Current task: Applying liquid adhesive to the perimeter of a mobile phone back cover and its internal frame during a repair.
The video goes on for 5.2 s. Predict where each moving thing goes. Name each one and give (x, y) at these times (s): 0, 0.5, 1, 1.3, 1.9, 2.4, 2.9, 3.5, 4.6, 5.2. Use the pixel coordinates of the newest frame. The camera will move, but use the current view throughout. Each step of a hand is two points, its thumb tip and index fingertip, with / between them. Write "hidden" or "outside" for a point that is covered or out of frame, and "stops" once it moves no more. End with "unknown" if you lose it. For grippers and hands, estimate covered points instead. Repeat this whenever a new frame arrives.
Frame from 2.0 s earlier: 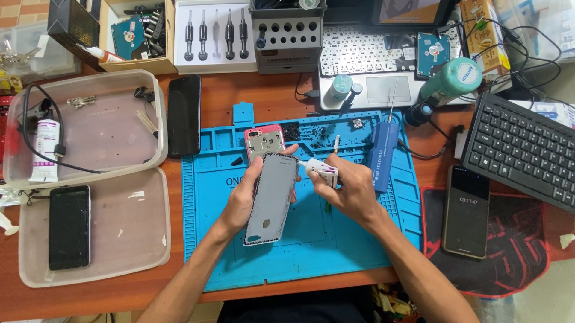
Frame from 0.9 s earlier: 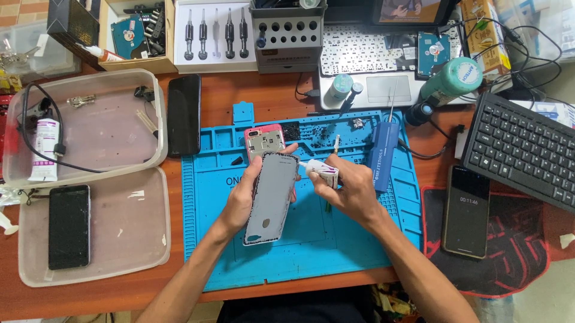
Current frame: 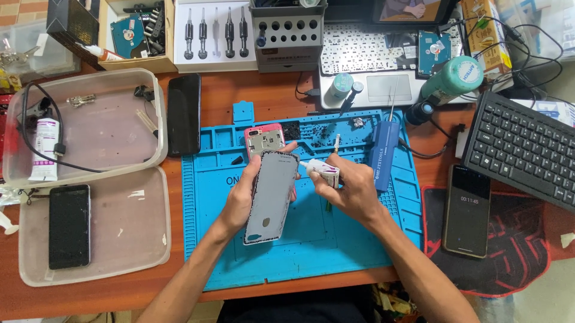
grey phone back cover: (271, 197) (271, 197) (271, 197) (272, 197) (271, 198) (271, 198) (271, 198) (272, 198) (264, 145) (276, 176)
white and purple glue tube: (324, 171) (325, 171) (323, 172) (322, 172) (322, 173) (320, 174) (320, 175) (320, 177) (341, 142) (347, 139)
left hand: (251, 155)/(292, 142) (251, 155)/(291, 141) (251, 156)/(290, 141) (250, 156)/(290, 140) (251, 157)/(291, 140) (251, 157)/(289, 141) (253, 162)/(288, 144) (252, 157)/(290, 141) (189, 144)/(244, 117) (241, 144)/(289, 151)
right hand: (314, 172)/(324, 178) (314, 171)/(325, 177) (313, 172)/(324, 179) (312, 173)/(323, 180) (313, 175)/(322, 180) (311, 175)/(321, 181) (311, 176)/(322, 182) (311, 178)/(322, 184) (360, 139)/(326, 151) (366, 135)/(330, 147)

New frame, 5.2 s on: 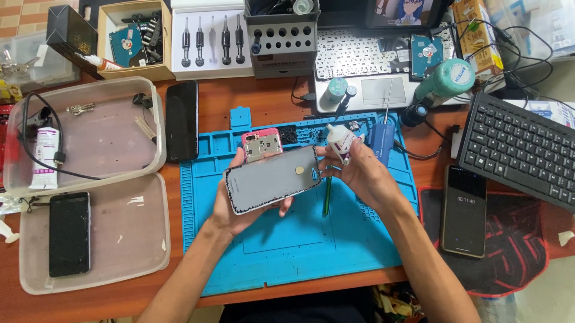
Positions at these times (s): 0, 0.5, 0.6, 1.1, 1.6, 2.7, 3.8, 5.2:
grey phone back cover: (273, 179) (275, 184) (275, 185) (278, 192) stops
white and purple glue tube: (341, 142) (342, 142) (334, 148) (294, 190) (291, 194) (290, 192) (295, 189) (297, 188)
left hand: (237, 148)/(285, 154) (253, 155)/(292, 157) (256, 158)/(293, 160) (266, 165)/(292, 162) (271, 171)/(301, 166) stops
right hand: (361, 137)/(326, 150) (339, 150)/(326, 139) (326, 159)/(317, 145) (281, 197)/(289, 191) (279, 195)/(289, 198) (281, 194)/(291, 197) (286, 189)/(297, 195) (291, 187)/(300, 193)

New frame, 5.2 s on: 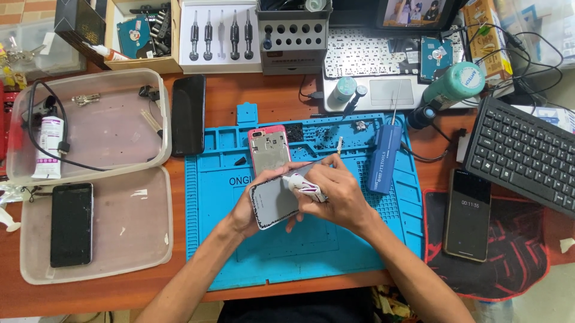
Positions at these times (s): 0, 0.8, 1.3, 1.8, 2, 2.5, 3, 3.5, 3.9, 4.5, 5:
white and purple glue tube: (305, 187) (308, 186) (309, 186) (310, 185) (310, 185) (311, 184) (313, 183) (314, 182) (315, 181) (317, 179) (319, 178)
right hand: (298, 185)/(307, 192) (300, 182)/(314, 193) (301, 184)/(312, 193) (303, 181)/(312, 192) (304, 181)/(312, 191) (303, 179)/(313, 190) (304, 178)/(312, 188) (306, 177)/(313, 185) (307, 177)/(313, 185) (309, 178)/(313, 181) (307, 177)/(315, 180)

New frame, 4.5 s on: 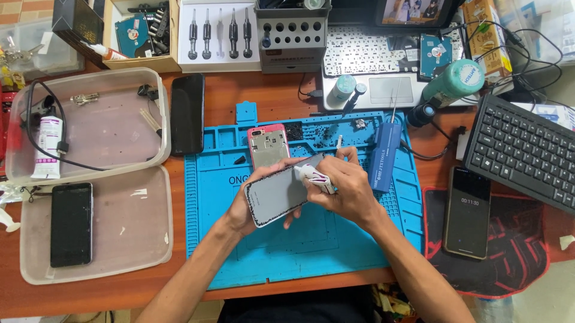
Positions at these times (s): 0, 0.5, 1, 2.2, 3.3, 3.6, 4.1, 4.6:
white and purple glue tube: (317, 178) (319, 176) (320, 175) (326, 170) (330, 167) (330, 167) (332, 166) (334, 164)
right hand: (309, 177)/(313, 179) (307, 176)/(315, 178) (312, 172)/(318, 177) (317, 168)/(323, 171) (324, 166)/(335, 167) (321, 167)/(328, 168) (325, 163)/(330, 166) (326, 163)/(331, 165)

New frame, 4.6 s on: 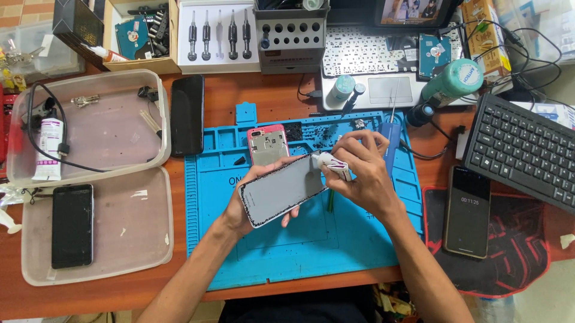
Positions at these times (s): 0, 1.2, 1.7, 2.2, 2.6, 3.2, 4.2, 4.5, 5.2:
grey phone back cover: (284, 189) (283, 189) (283, 189) (283, 189) (284, 189) (282, 188) (228, 145) stops
white and purple glue tube: (333, 164) (337, 162) (338, 162) (339, 162) (341, 161) (353, 155) (317, 155) (309, 161) (303, 162)
pink phone frame: (268, 151) (268, 151) (268, 151) (268, 151) (268, 151) (268, 151) (268, 151) (268, 151) (290, 169)
left hand: (269, 166)/(304, 160) (268, 167)/(304, 159) (266, 166)/(303, 158) (268, 166)/(303, 158) (267, 167)/(304, 157) (266, 168)/(302, 156) (213, 131)/(220, 115) (211, 128)/(223, 116) (200, 125)/(226, 113)
right hand: (325, 163)/(330, 165) (326, 160)/(334, 164) (325, 160)/(335, 163) (328, 158)/(337, 162) (330, 158)/(338, 161) (342, 153)/(348, 158) (316, 155)/(303, 155) (307, 159)/(291, 158) (301, 158)/(283, 163)

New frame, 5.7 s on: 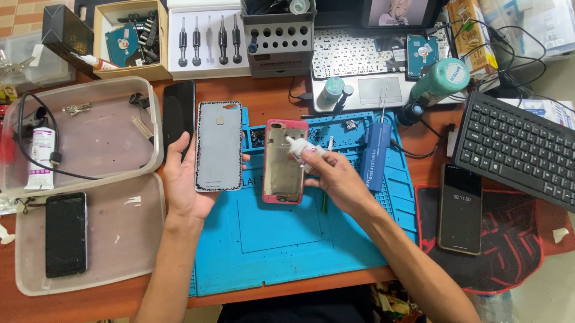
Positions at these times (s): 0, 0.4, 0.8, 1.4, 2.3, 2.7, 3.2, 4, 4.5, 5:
grey phone back cover: (218, 146) (263, 157) (271, 152) stops
white and purple glue tube: (305, 153) (337, 133) (326, 145) (305, 161) (338, 166) (333, 167) stops
pink phone frame: (285, 161) (309, 144) (300, 156) (275, 173) (284, 191) stops
left hand: (184, 132)/(210, 115) (236, 144)/(251, 136) (244, 149)/(247, 146) (242, 154)/(293, 150) (276, 180)/(301, 163) (280, 178)/(308, 163) (282, 179)/(312, 165) (282, 182)/(312, 166) (281, 182)/(311, 165) (279, 182)/(306, 163)
right hand: (301, 150)/(291, 157) (339, 131)/(319, 139) (330, 139)/(307, 151) (307, 159)/(288, 169) (324, 169)/(327, 160) (319, 167)/(329, 168) (316, 167)/(328, 167) (318, 166)/(331, 171) stops

